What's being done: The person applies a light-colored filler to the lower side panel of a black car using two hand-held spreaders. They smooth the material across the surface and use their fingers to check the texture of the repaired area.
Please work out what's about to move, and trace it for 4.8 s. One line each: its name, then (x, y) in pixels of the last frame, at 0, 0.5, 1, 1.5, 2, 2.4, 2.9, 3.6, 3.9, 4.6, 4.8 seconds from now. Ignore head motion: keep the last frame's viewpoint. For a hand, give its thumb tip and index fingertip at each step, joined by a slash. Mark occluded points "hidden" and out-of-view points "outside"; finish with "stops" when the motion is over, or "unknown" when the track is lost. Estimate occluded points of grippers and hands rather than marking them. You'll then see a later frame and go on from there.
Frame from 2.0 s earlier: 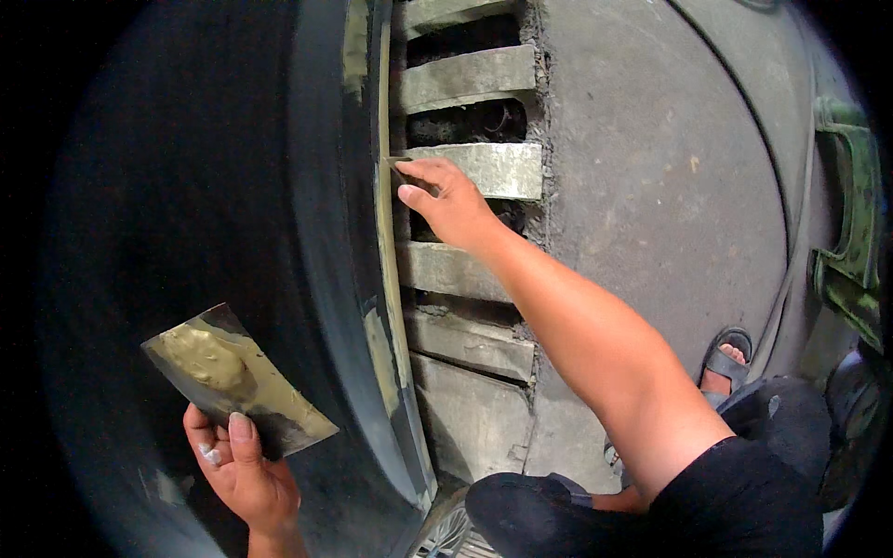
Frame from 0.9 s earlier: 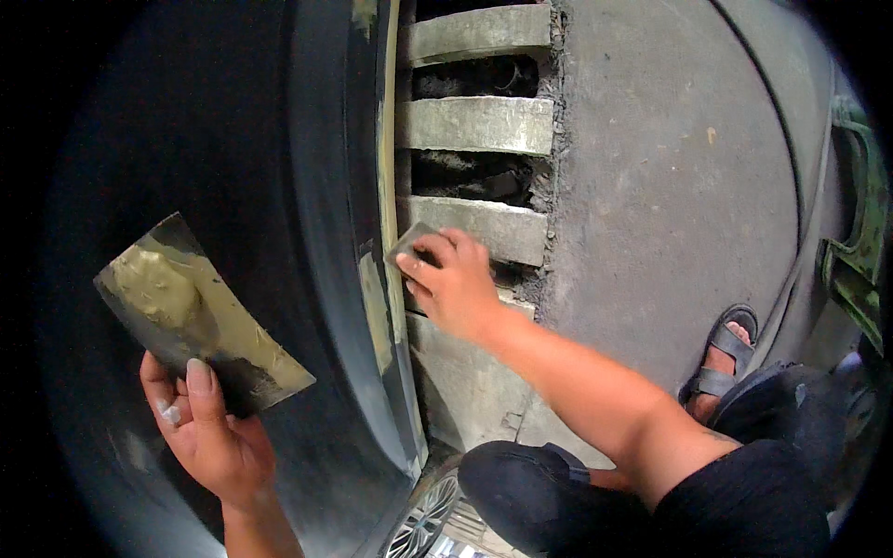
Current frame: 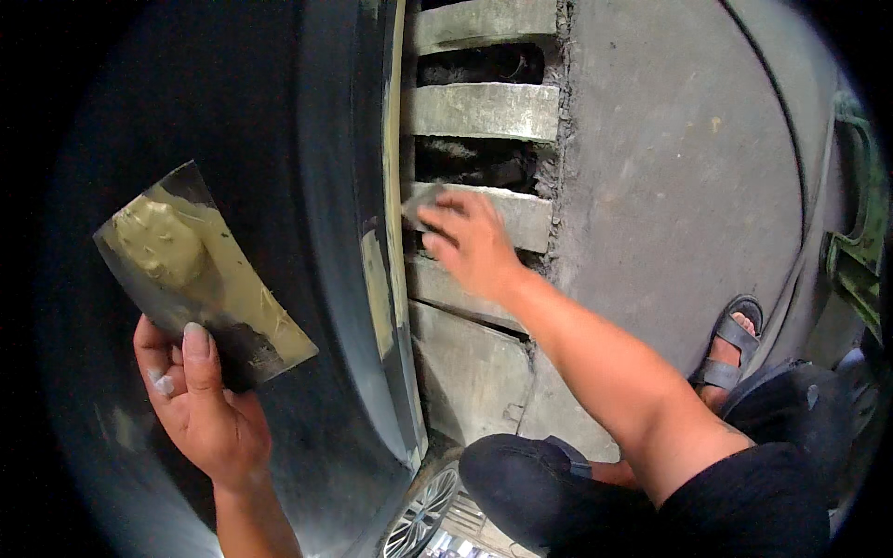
metal spreader with a mound of filler: (202, 279) (198, 274) (260, 239) (261, 258) hidden hidden hidden hidden hidden hidden hidden
metal spreader with a thinly coated edge: (430, 212) (437, 325) (486, 193) (605, 214) hidden hidden hidden hidden hidden hidden hidden
left hand: (188, 340)/(171, 293) (184, 331)/(166, 285) (251, 281)/(239, 248) (259, 323)/(225, 246) unknown
right hand: (433, 241)/(426, 217) (449, 350)/(436, 327) (482, 216)/(474, 180) (656, 392)/(568, 141) unknown

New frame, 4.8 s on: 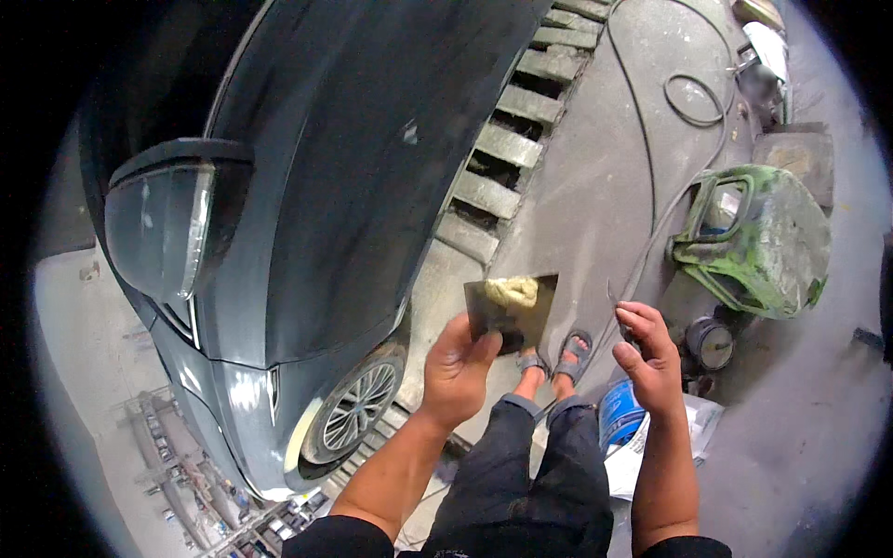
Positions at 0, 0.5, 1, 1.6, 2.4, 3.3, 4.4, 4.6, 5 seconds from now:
metal spreader with a mound of filler: (508, 311) (438, 397) (381, 392) (396, 387) (442, 369) (363, 379) stops
metal spreader with a thinly coated edge: (624, 321) (520, 348) (459, 371) (433, 364) (418, 345) (401, 344) (397, 344) stops
left hand: (492, 340)/(489, 310) (429, 408)/(431, 387) (374, 394)/(374, 388) (392, 389)/(396, 383) (434, 377)/(438, 366) (361, 385)/(362, 374) stops
right hand: (617, 348)/(620, 312) (526, 371)/(517, 340) (456, 377)/(453, 358) (430, 363)/(426, 352) (424, 347)/(416, 340) (400, 336)/(396, 329) (395, 346)/(395, 333) (390, 357)/(390, 337) (393, 360)/(390, 339)

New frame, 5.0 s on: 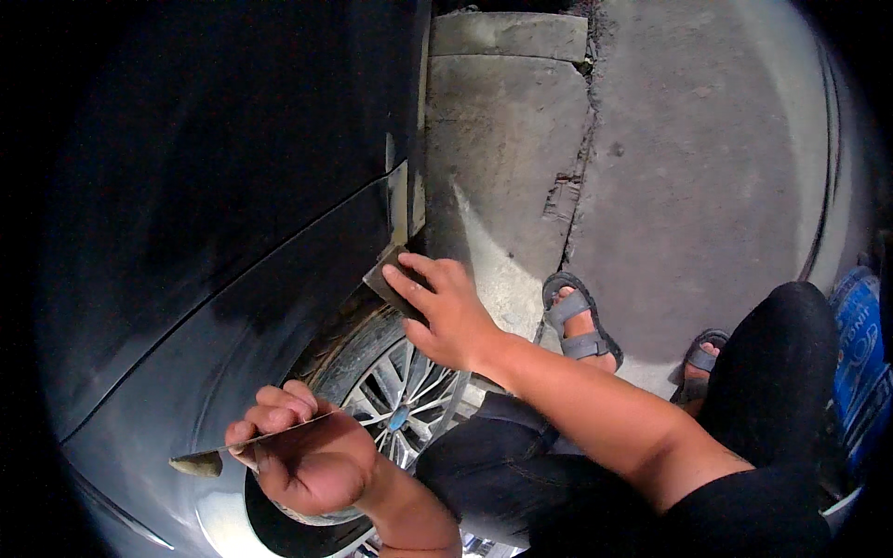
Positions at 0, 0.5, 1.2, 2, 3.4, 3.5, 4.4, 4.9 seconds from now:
metal spreader with a mound of filler: (257, 442) (254, 442) (252, 438) (256, 426) (251, 412) (250, 413) (249, 408) (281, 368)
metal spreader with a thinly coated edge: (399, 283) (391, 289) (397, 282) (436, 269) (410, 266) (432, 249) (413, 256) (433, 233)
left hand: (257, 454)/(241, 425) (254, 452)/(239, 424) (256, 452)/(240, 421) (254, 443)/(240, 409) (250, 429)/(240, 407) (248, 429)/(239, 408) (245, 427)/(237, 402) (280, 399)/(249, 357)
right hand: (417, 323)/(390, 272) (407, 336)/(383, 283) (413, 321)/(391, 266) (421, 243)/(410, 244) (395, 241)/(392, 234) (412, 215)/(406, 229) (398, 234)/(402, 219) (442, 277)/(417, 215)

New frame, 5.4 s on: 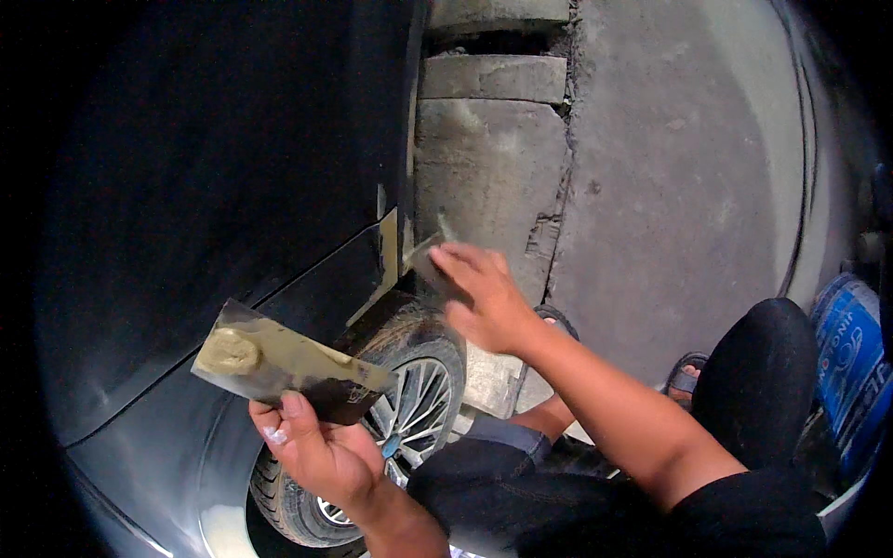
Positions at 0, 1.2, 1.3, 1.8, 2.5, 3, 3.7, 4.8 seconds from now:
metal spreader with a mound of filler: (289, 367) (292, 383) (293, 384) (293, 380) (289, 351) (274, 384) (271, 388) (255, 420)
metal spreader with a thinly coated edge: (440, 268) (403, 258) (402, 264) (425, 297) (386, 321) (408, 256) (403, 287) (385, 322)
left hand: (286, 401)/(265, 366) (288, 418)/(265, 379) (288, 419)/(265, 381) (289, 418)/(264, 380) (304, 390)/(277, 367) (282, 416)/(252, 395) (279, 417)/(245, 396) (254, 445)/(223, 422)
right hand: (456, 312)/(430, 262) (417, 293)/(402, 242) (415, 298)/(401, 248) (437, 327)/(420, 280) (414, 375)/(382, 331) (413, 287)/(407, 242) (405, 318)/(396, 275) (391, 357)/(382, 311)

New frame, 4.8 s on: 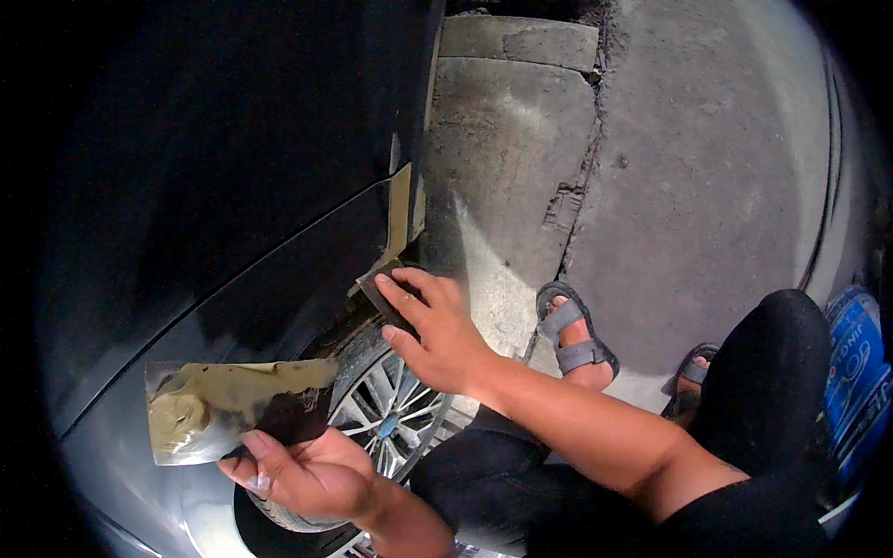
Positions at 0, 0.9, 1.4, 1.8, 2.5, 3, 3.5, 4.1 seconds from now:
metal spreader with a mound of filler: (240, 409) (230, 448) (233, 443) (284, 405) (298, 420) (293, 423) (296, 419) (304, 407)
metal spreader with a thinly coated edge: (391, 293) (365, 318) (392, 304) (419, 306) (438, 247) (453, 215) (468, 190) (437, 220)
left hand: (239, 439)/(204, 411) (233, 481)/(206, 454) (235, 477)/(207, 445) (281, 446)/(248, 403) (305, 459)/(256, 420) (302, 464)/(256, 420) (300, 461)/(259, 418) (310, 448)/(266, 404)
right hand: (395, 333)/(387, 281) (381, 364)/(359, 311) (404, 347)/(388, 294) (429, 355)/(403, 291) (456, 281)/(417, 261) (471, 247)/(432, 236) (481, 227)/(444, 197) (458, 246)/(409, 244)

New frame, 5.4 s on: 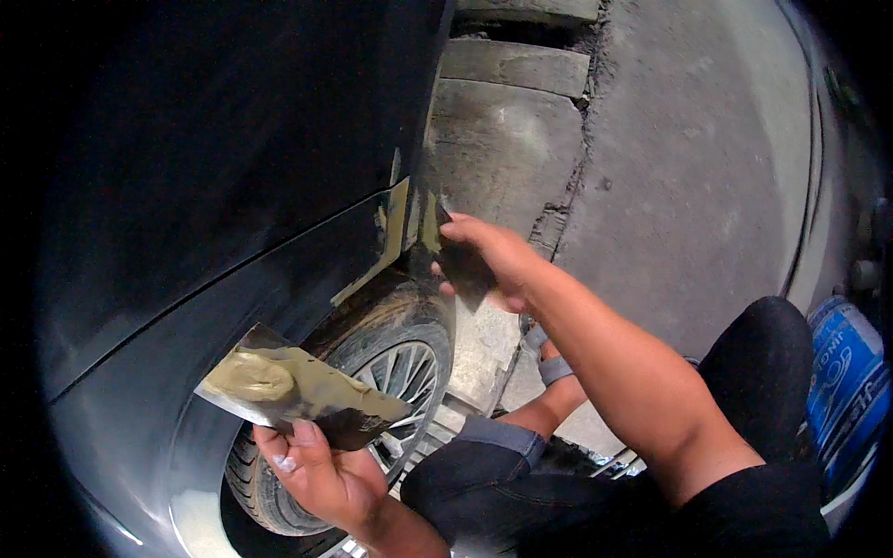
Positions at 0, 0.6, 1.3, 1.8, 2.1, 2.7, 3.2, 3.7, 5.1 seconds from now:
metal spreader with a mound of filler: (299, 391) (298, 392) (340, 386) (369, 441) (348, 454) (341, 458) (328, 460) (315, 489) (316, 506)
metal spreader with a thinly coated edge: (459, 254) (412, 258) (449, 271) (355, 351) (334, 361) (329, 361) (314, 365) (276, 403) (267, 428)
left hand: (300, 430)/(264, 385) (299, 430)/(258, 387) (327, 415)/(306, 363) (354, 454)/(341, 398) (341, 458)/(338, 410) (322, 464)/(336, 416) (314, 463)/(327, 420) (287, 464)/(314, 448) (309, 501)/(291, 458)
right hand: (446, 222)/(429, 223) (393, 223)/(396, 216) (440, 240)/(416, 225) (416, 225)/(429, 189) (395, 241)/(411, 181) (399, 242)/(412, 189) (397, 303)/(409, 250) (383, 293)/(382, 268) (395, 281)/(400, 262)

